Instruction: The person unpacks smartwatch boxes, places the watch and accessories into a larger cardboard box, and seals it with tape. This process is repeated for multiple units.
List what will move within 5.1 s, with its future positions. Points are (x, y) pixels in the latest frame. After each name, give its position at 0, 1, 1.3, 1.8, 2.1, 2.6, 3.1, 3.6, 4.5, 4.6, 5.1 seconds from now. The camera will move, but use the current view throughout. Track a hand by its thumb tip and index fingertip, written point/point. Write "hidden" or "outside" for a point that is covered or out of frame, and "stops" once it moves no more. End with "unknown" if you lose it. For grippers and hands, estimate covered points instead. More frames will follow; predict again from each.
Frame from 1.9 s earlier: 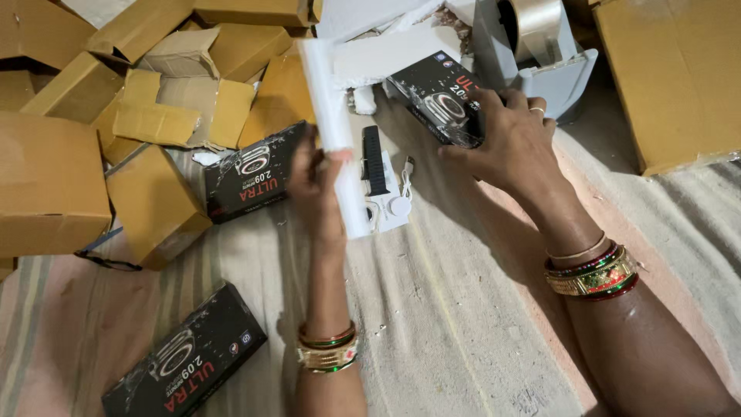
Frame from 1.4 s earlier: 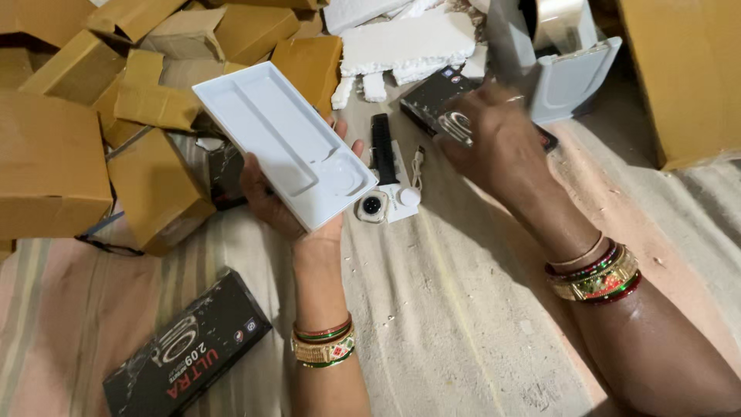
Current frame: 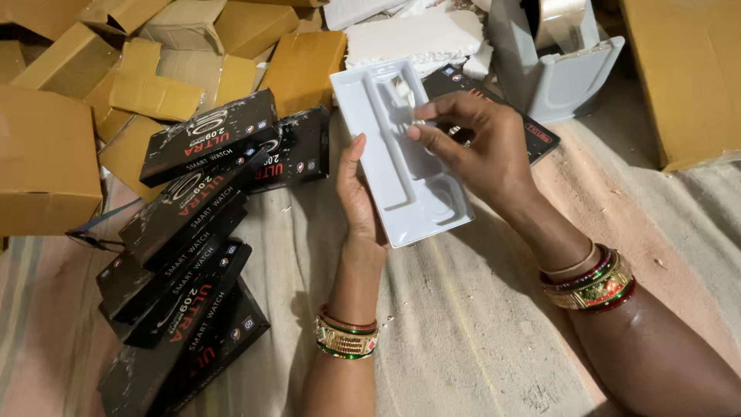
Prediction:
white plastic watch tray: (399, 153) (311, 147) (310, 150) (348, 148) (355, 152) (342, 151) (326, 149) (277, 158) (349, 145) (350, 147) (282, 154)
white charging cable: (408, 107) (329, 127) (331, 127) (372, 132) (379, 136) (362, 132) (348, 126) (288, 129) (380, 123) (381, 125) (295, 130)
smartwatch body: hidden (386, 210) (444, 114) (514, 109) (509, 111) (427, 148) (395, 169) (341, 160) (344, 162) stops
black watch strap with holes: (391, 139) (391, 139) (391, 139) (391, 139) (391, 139) (391, 139) (391, 139) (403, 138) (353, 139) (358, 142) (279, 169)
left hand: (357, 142)/(389, 124) (249, 151)/(308, 103) (250, 153)/(298, 103) (292, 139)/(351, 102) (298, 141)/(360, 107) (297, 149)/(332, 111) (282, 155)/(326, 107) (228, 176)/(257, 114) (313, 155)/(342, 116) (311, 149)/(345, 115) (224, 172)/(271, 106)
right hand: (414, 133)/(418, 116) (381, 225)/(383, 209) (434, 102)/(433, 88) (564, 55)/(482, 74) (547, 45)/(475, 83) (429, 137)/(429, 124) (408, 163)/(411, 157) (416, 171)/(408, 145) (394, 171)/(387, 157) (384, 172)/(382, 156) (417, 164)/(407, 140)

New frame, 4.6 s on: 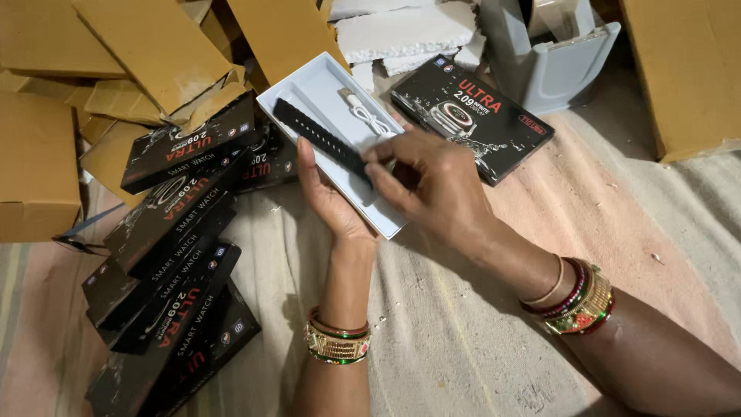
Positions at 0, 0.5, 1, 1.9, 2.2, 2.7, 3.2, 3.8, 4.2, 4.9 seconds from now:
white plastic watch tray: (337, 141) (265, 151) (301, 147) (355, 143) (316, 144) (315, 146) (341, 143) (340, 146) (338, 155) (330, 160)
black smartwatch box lid: (472, 119) (472, 119) (472, 119) (472, 119) (472, 119) (472, 119) (472, 119) (463, 115) (373, 124) (350, 136)
white charging cable: (367, 117) (276, 126) (309, 133) (379, 111) (335, 121) (334, 123) (364, 110) (354, 119) hidden hidden
smartwatch body: (330, 157) (332, 159) (370, 168) (379, 168) (382, 169) (378, 168) (391, 167) (407, 165) hidden hidden
black watch strap with holes: (323, 139) (254, 168) (286, 164) (349, 164) (308, 166) (304, 165) hidden hidden hidden hidden
black watch strap with buckle: hidden (382, 137) (416, 141) (341, 146) (300, 157) (299, 157) (344, 172) (322, 157) (336, 153) hidden
white paper leaflet: (404, 190) (404, 190) (404, 190) (422, 179) (426, 176) (417, 100) (346, 140) (358, 160) (350, 147) hidden
left hand: (295, 144)/(331, 108) (204, 172)/(251, 100) (240, 156)/(292, 98) (313, 140)/(346, 119) (262, 148)/(309, 100) (254, 148)/(308, 97) (297, 145)/(339, 106) (282, 147)/(330, 96) (289, 145)/(323, 105) (296, 142)/(335, 106)
right hand: (370, 166)/(368, 150) (408, 157)/(397, 131) (400, 146)/(401, 134) (380, 183)/(369, 164) (412, 140)/(420, 133) (451, 96)/(445, 85) (387, 146)/(387, 138) (453, 162)/(476, 85) (390, 167)/(408, 103) (366, 191)/(384, 112)

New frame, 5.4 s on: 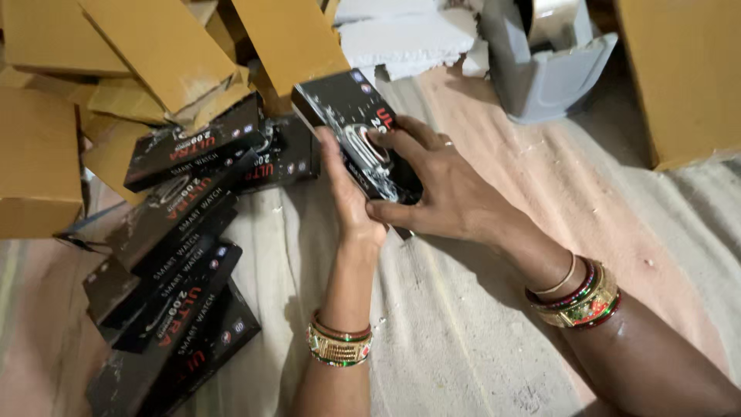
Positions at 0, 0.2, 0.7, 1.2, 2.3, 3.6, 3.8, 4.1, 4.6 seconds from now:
black smartwatch box lid: (366, 145) (400, 158) (456, 105) (501, 51) outside (478, 109) (463, 116) (445, 123) (496, 59)
flat brown cardboard box: (289, 37) (289, 37) (289, 37) outside (375, 213) (357, 250) (351, 250) (363, 240) (437, 163)
left hand: (319, 141)/(357, 118) (364, 142)/(383, 135) (367, 111)/(343, 108) (357, 0)/(300, 20) (456, 166)/(427, 135) (445, 235)/(383, 159) (428, 236)/(382, 145) (434, 214)/(381, 109) (535, 139)/(401, 35)
right hand: (380, 213)/(378, 129) (409, 141)/(435, 100) (471, 91)/(467, 98) (514, 53)/(510, 43) (576, 11)/outside (476, 126)/(513, 65) (472, 122)/(504, 77) (448, 133)/(486, 69) (550, 93)/outside

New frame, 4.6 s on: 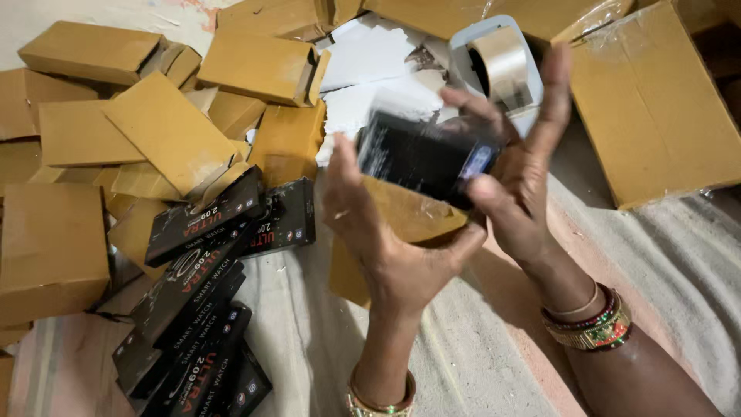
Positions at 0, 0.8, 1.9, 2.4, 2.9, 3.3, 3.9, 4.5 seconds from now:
black smartwatch box lid: (426, 160) (344, 189) hidden hidden hidden hidden hidden hidden
flat brown cardboard box: (394, 237) (365, 239) (374, 245) (370, 245) (368, 205) (369, 210) (370, 206) (369, 212)
left hand: (475, 210)/(346, 154) (377, 192)/(321, 175) (351, 182)/(343, 168) (373, 195)/(344, 170) (352, 180)/(321, 171) (367, 182)/(337, 173) (366, 171)/(338, 167) (364, 176)/(331, 169)
right hand: (472, 183)/(571, 70) (429, 192)/(415, 162) (432, 183)/(421, 175) (402, 213)/(399, 179) (511, 105)/(552, 84) (519, 87)/(542, 96) (558, 80)/(571, 92) (534, 113)/(548, 115)

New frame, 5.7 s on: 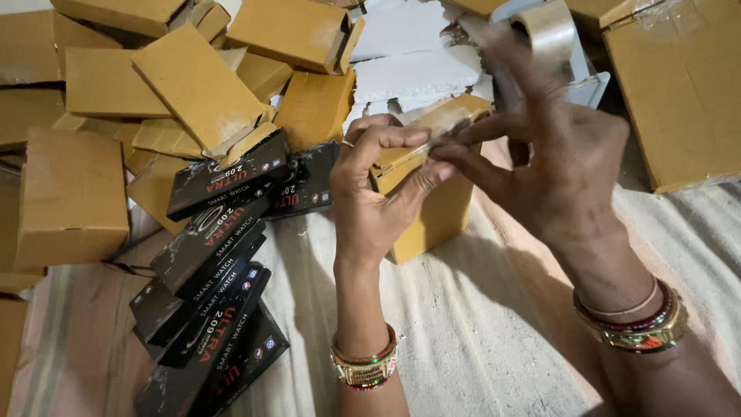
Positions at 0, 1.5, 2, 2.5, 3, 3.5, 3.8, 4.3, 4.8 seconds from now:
flat brown cardboard box: (431, 183) (433, 189) (440, 198) (428, 160) (435, 188) (434, 184) (434, 184) (581, 57) outside
left hand: (450, 166)/(417, 142) (410, 213)/(379, 181) (392, 188)/(381, 190) (335, 180)/(330, 161) (465, 191)/(423, 150) (458, 187)/(417, 150) (405, 166)/(360, 154) (353, 174)/(341, 156) (387, 174)/(372, 158)
right hand: (440, 150)/(505, 50) (487, 147)/(496, 135) (397, 217)/(409, 163) (525, 87)/(484, 84) (459, 173)/(470, 126) (459, 165)/(474, 122) (471, 150)/(490, 111) (670, 63)/(688, 32) (694, 15)/(675, 27)

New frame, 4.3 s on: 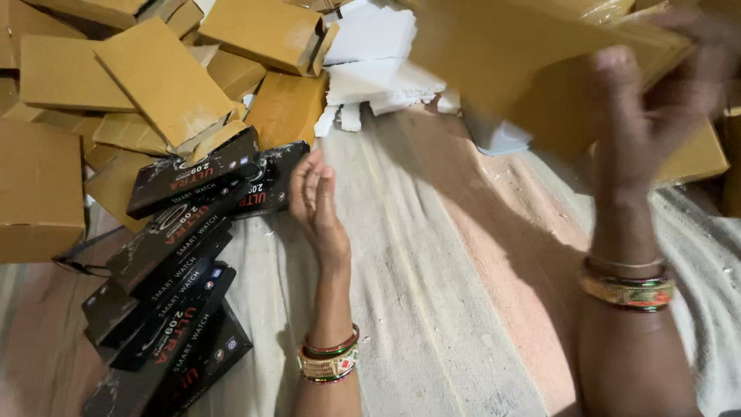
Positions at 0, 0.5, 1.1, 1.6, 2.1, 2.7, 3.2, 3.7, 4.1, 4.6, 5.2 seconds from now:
flat brown cardboard box: (538, 64) (613, 7) hidden hidden hidden hidden hidden hidden hidden hidden hidden
black smartwatch box lid: (266, 183) (266, 183) (266, 183) (271, 177) (428, 185) (404, 171) (391, 169) (448, 166) (458, 170) stops
white plastic watch tray: hidden hidden hidden hidden hidden (400, 184) (375, 205) (364, 189) (289, 194) (324, 199) (359, 205)
smartwatch body: hidden hidden hidden hidden hidden hidden (338, 159) (372, 177) (400, 193) (395, 200) (432, 146)
white charging cable: hidden hidden hidden hidden hidden hidden (383, 203) (387, 217) (391, 229) (391, 229) hidden
left hand: (328, 172)/(317, 154) (362, 173)/(347, 158) (341, 179)/(340, 180) (289, 179)/(305, 176) (454, 219)/(442, 208) (384, 179)/(384, 155) (339, 179)/(365, 170) (396, 196)/(322, 148) (302, 180)/(274, 152) (289, 201)/(328, 150) (317, 177)/(375, 152)
right hand: (614, 72)/(629, 45) (638, 33)/(622, 43) (616, 61)/(598, 46) (607, 63)/(597, 54) (409, 203)/(411, 154) (411, 175)/(394, 150) (402, 183)/(388, 140) (427, 190)/(427, 137) (426, 174)/(417, 159) (396, 220)/(382, 188) (459, 106)/(422, 117)

